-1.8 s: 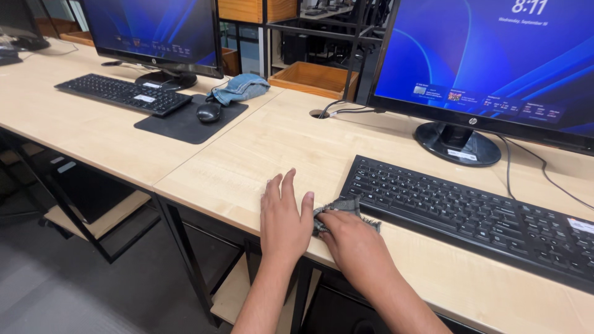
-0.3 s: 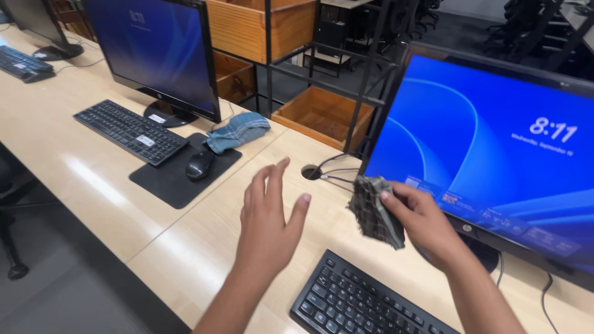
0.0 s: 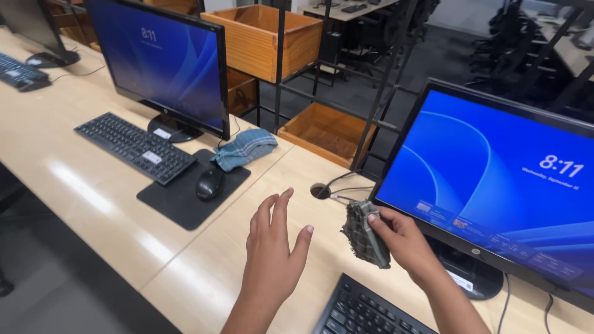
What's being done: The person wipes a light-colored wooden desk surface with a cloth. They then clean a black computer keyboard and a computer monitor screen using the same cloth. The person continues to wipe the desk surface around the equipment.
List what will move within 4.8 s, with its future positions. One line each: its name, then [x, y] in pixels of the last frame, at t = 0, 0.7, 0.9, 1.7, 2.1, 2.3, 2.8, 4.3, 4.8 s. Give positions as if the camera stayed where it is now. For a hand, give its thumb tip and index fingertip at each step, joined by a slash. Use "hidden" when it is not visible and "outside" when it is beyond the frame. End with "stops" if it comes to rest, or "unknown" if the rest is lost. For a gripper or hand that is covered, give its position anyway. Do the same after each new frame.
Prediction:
dark gray checked cloth: [365, 234] [344, 227] [335, 244] [322, 258] [337, 246] [296, 216] [289, 214] [383, 236] [370, 268]
left hand: [309, 228]/[288, 189] [280, 215]/[273, 185] [278, 218]/[270, 190] [272, 210]/[275, 189] [269, 204]/[272, 184] [274, 193]/[277, 174] [274, 196]/[275, 183] [285, 211]/[281, 201] [283, 218]/[280, 208]
right hand: [372, 216]/[362, 216] [344, 219]/[351, 202] [333, 240]/[339, 220] [319, 277]/[316, 254] [330, 260]/[330, 240] [297, 232]/[291, 213] [290, 232]/[282, 215] [373, 247]/[385, 231] [361, 283]/[373, 262]

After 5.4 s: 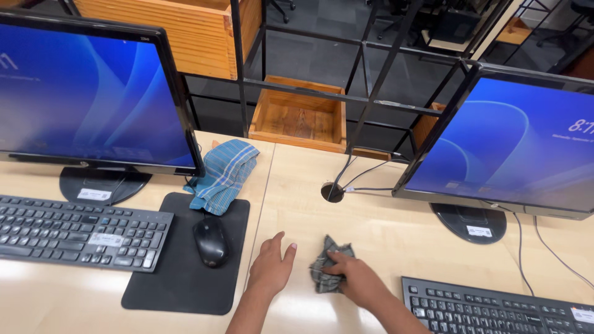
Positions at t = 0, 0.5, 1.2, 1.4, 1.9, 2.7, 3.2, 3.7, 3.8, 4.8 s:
dark gray checked cloth: [330, 264] [380, 247] [341, 273] [345, 263] [330, 297] [309, 271] [328, 237] [298, 239] [299, 237] [302, 169]
left hand: [293, 245]/[280, 233] [287, 260]/[273, 247] [307, 279]/[285, 262] [310, 279]/[286, 262] [304, 272]/[281, 256] [277, 247]/[260, 230] [285, 227]/[272, 209] [281, 222]/[271, 207] [281, 221]/[271, 206] [275, 204]/[261, 193]
right hand: [345, 285]/[324, 268] [376, 260]/[372, 236] [358, 291]/[333, 277] [359, 282]/[336, 264] [349, 311]/[324, 304] [324, 291]/[301, 275] [334, 256]/[321, 232] [304, 262]/[284, 240] [305, 259]/[286, 237] [300, 186]/[289, 164]

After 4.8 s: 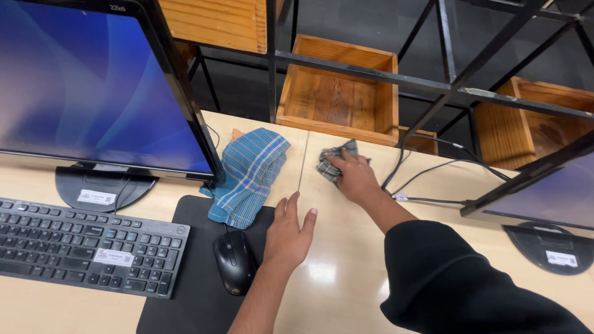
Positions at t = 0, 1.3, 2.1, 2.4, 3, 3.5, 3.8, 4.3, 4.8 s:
dark gray checked cloth: [340, 161] [337, 309] [366, 317] [388, 285] [380, 310] [341, 306] [377, 326] [344, 304] [419, 283]
left hand: [313, 210]/[295, 192] [326, 258]/[311, 230] [330, 286]/[316, 247] [332, 286]/[319, 248] [332, 287]/[318, 250] [334, 282]/[320, 246] [338, 278]/[323, 244] [339, 277]/[324, 242] [326, 278]/[312, 245]
right hand: [337, 181]/[325, 155] outside/[320, 319] outside/[349, 321] [389, 311]/[370, 277] outside/[363, 312] [344, 332]/[321, 312] outside/[357, 328] [348, 327]/[324, 309] [418, 304]/[416, 280]

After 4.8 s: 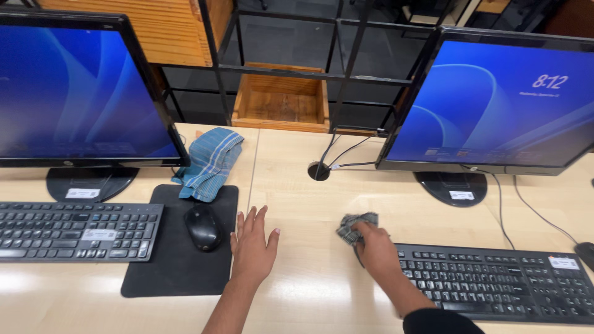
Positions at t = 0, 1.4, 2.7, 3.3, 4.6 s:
dark gray checked cloth: [356, 229] [286, 282] [353, 237] [308, 320] [455, 214]
left hand: [276, 230]/[264, 208] [272, 232]/[259, 210] [272, 236]/[258, 215] [298, 235]/[286, 213] [406, 219]/[387, 198]
right hand: [358, 246]/[353, 228] [303, 300]/[283, 289] [356, 252]/[351, 232] outside/[300, 324] [457, 226]/[452, 213]

